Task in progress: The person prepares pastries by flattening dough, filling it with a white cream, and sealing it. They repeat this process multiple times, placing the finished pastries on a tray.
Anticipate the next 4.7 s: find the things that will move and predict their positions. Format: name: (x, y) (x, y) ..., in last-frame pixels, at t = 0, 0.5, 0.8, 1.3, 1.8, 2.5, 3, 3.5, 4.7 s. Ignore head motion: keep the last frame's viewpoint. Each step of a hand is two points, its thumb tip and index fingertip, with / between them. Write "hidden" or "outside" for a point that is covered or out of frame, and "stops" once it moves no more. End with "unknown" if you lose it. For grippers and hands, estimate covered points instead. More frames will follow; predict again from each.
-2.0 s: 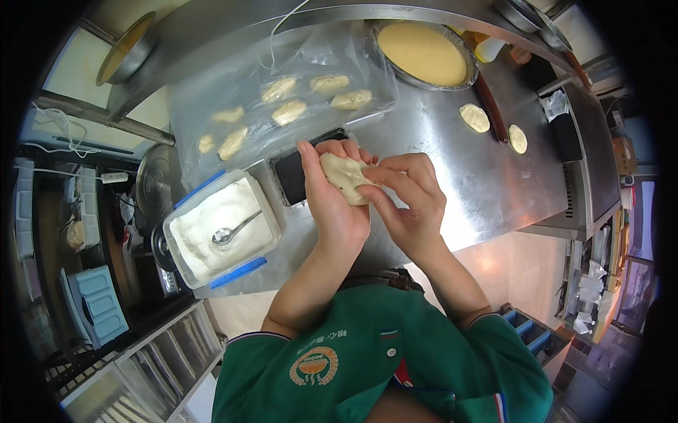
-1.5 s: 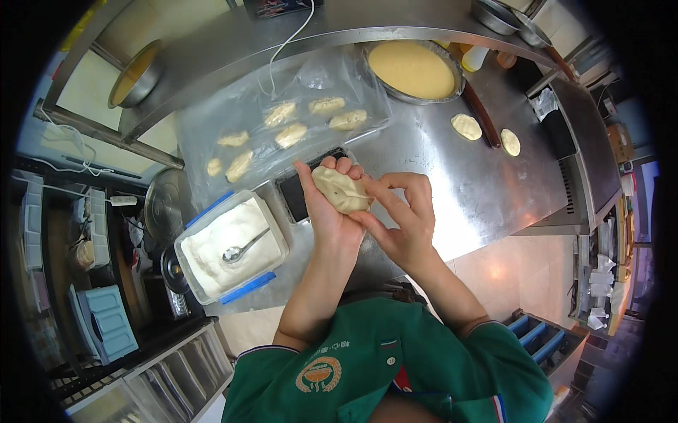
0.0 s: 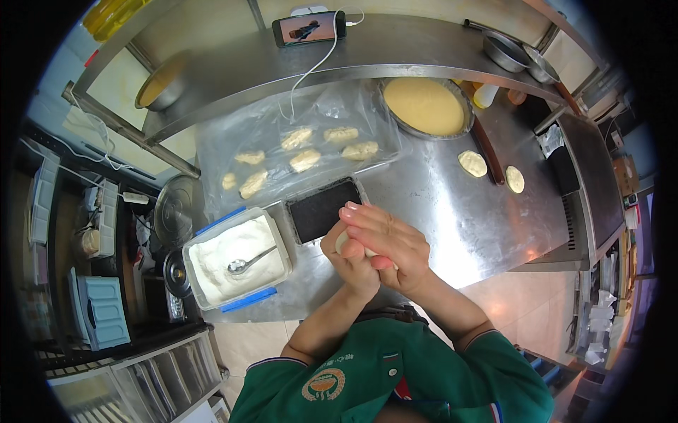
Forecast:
oval filled dough pastry: (355, 245) (361, 230) (385, 238) (411, 244) (434, 216) (425, 228) (405, 217) (321, 221) (327, 203)
left hand: (340, 247)/(368, 217) (334, 253)/(369, 194) (374, 240)/(373, 199) (405, 269)/(384, 208) (402, 241)/(393, 212) (411, 236)/(417, 220) (395, 237)/(393, 215) (317, 257)/(314, 247) (335, 216)/(314, 208)
right hand: (364, 265)/(349, 225) (373, 257)/(356, 207) (402, 262)/(369, 216) (434, 267)/(389, 226) (429, 227)/(416, 207) (427, 235)/(425, 219) (410, 225)/(405, 211) (332, 224)/(323, 216) (326, 206)/(325, 196)

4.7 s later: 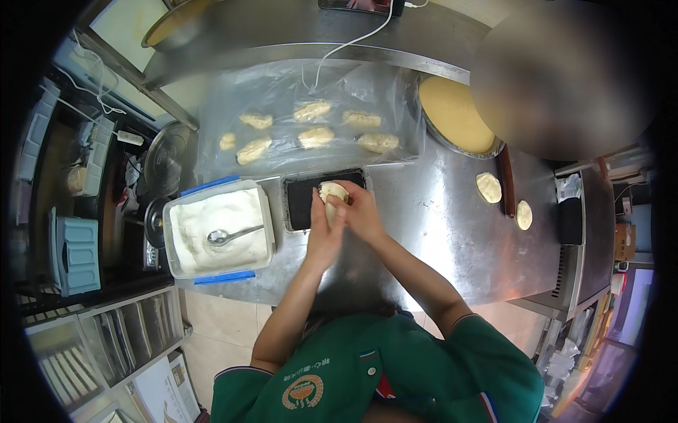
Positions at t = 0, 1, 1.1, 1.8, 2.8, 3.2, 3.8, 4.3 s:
oval filled dough pastry: (333, 197) (410, 159) (401, 148) (363, 85) stops
round dough wrapper: (488, 187) (488, 187) (488, 187) (488, 187) (491, 200) (454, 245) (435, 228) (429, 228)
clear plastic sheet: (309, 122) (300, 124) (299, 124) (303, 134) (306, 124) stops
left hand: (337, 211)/(316, 194) (357, 115)/(361, 116) (349, 117)/(353, 117) (388, 160)/(381, 164) (414, 214)/(401, 181) (439, 239)/(435, 207) (430, 213)/(423, 199) (421, 232)/(419, 228)
right hand: (330, 197)/(331, 184) (402, 168)/(403, 154) (394, 159)/(396, 145) (452, 171)/(449, 166) (506, 198)/(506, 198) (464, 228)/(464, 226) (418, 262)/(443, 231) (420, 260)/(446, 231)

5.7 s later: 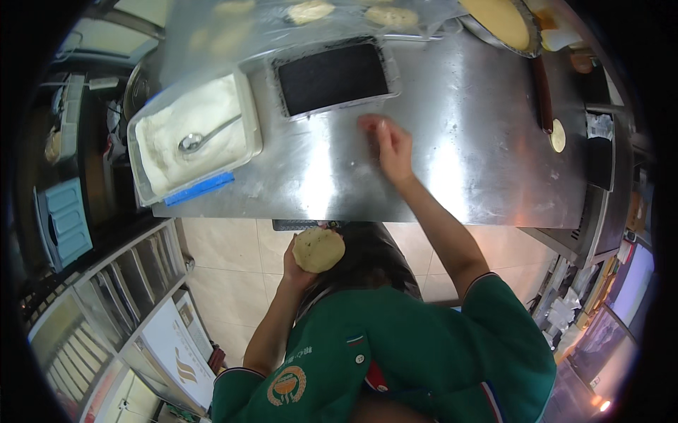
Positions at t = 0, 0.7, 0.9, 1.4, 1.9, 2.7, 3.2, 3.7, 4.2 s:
round dough wrapper: (319, 250) (312, 258) (320, 242) (241, 241) (153, 219) (111, 192) (113, 198) (129, 161) (123, 162)
metal spoon: (208, 135) (208, 135) (208, 135) (207, 131) (213, 134) (192, 121) (189, 136) (137, 132) (177, 124)
left hand: (297, 231)/(323, 224) (315, 223)/(333, 220) (299, 217)/(327, 209) (233, 228)/(249, 200) (163, 204)/(168, 180) (121, 181)/(127, 157) (127, 187)/(131, 164) (142, 148)/(150, 122) (136, 152)/(144, 124)
right hand: (380, 124)/(367, 122) (335, 238)/(315, 230) (292, 279)/(279, 244) (248, 116)/(247, 116) (242, 113)/(242, 111) (205, 113)/(209, 116) (207, 115)/(207, 124) (166, 106)/(170, 111) (200, 111)/(204, 115)

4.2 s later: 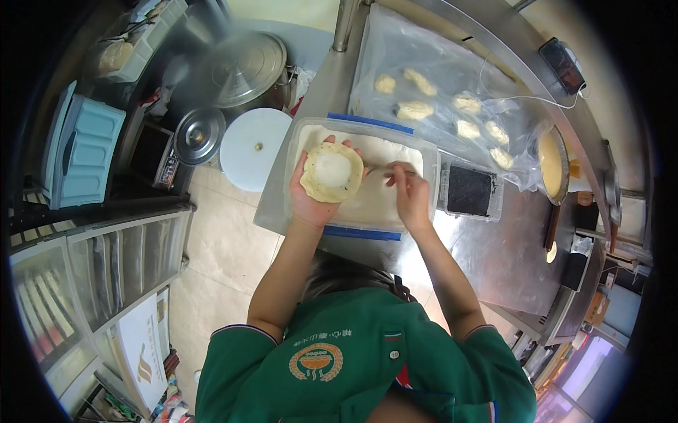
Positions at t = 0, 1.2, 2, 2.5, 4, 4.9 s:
round dough wrapper: (332, 172) (338, 174) (327, 176) (359, 187) (430, 205) (320, 179)
metal spoon: (381, 170) (409, 166) (402, 185) (414, 192) (397, 193) (373, 186)
left hand: (300, 156)/(331, 137) (310, 156)/(337, 138) (300, 160)/(323, 142) (333, 162)/(364, 148) (405, 187)/(429, 171) (288, 171)/(309, 145)
right hand: (397, 170)/(390, 172) (425, 183)/(419, 175) (427, 195)/(413, 188) (418, 194)/(432, 179) (470, 209)/(472, 200) (389, 187)/(388, 185)

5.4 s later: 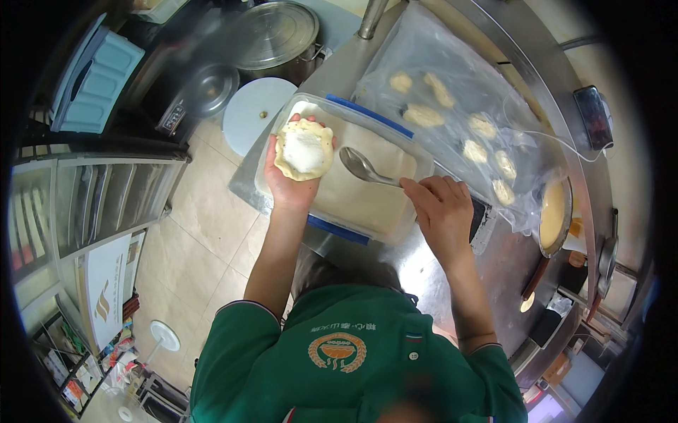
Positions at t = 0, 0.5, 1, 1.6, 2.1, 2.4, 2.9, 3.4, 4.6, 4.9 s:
round dough wrapper: (304, 150) (352, 158) (310, 157) (444, 238) (469, 261) (475, 270) (474, 282) (470, 285) (461, 286) (458, 286)
metal spoon: (381, 178) (387, 169) (396, 175) (381, 192) stops
left hand: (274, 137)/(297, 113) (321, 137)/(348, 121) (283, 143)/(309, 121) (437, 207)/(459, 211) (473, 238)/(485, 240) (479, 248)/(488, 250) (478, 256)/(484, 264) (470, 259)/(475, 268) (467, 256)/(467, 268) (464, 252)/(465, 268)
right hand: (415, 193)/(409, 181) (412, 197)/(407, 175) (415, 199)/(414, 189) (467, 241)/(471, 238) (485, 263)/(491, 260) (491, 270)/(496, 267) (491, 279)/(496, 276) (487, 283)/(491, 280) (474, 288)/(477, 283) (472, 284)/(476, 282)

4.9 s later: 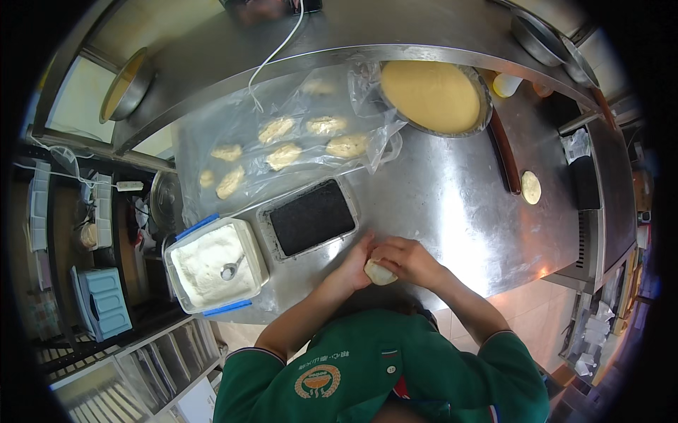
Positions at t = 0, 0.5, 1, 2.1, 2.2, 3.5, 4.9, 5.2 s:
round dough wrapper: (380, 271) (378, 265) (378, 268) (382, 245) (382, 245) (386, 233) (373, 216) (377, 217)
left hand: (371, 231)/(392, 241) (365, 237)/(389, 245) (362, 223)/(395, 243) (372, 216)/(392, 223) (372, 216)/(392, 224) (350, 192)/(397, 201) (333, 178)/(366, 197) (343, 178)/(375, 199)
right hand: (382, 262)/(378, 259) (385, 265)/(381, 254) (386, 269)/(379, 260) (389, 244)/(387, 237) (389, 246)/(386, 239) (404, 239)/(399, 227) (399, 233)/(406, 213) (399, 237)/(402, 218)

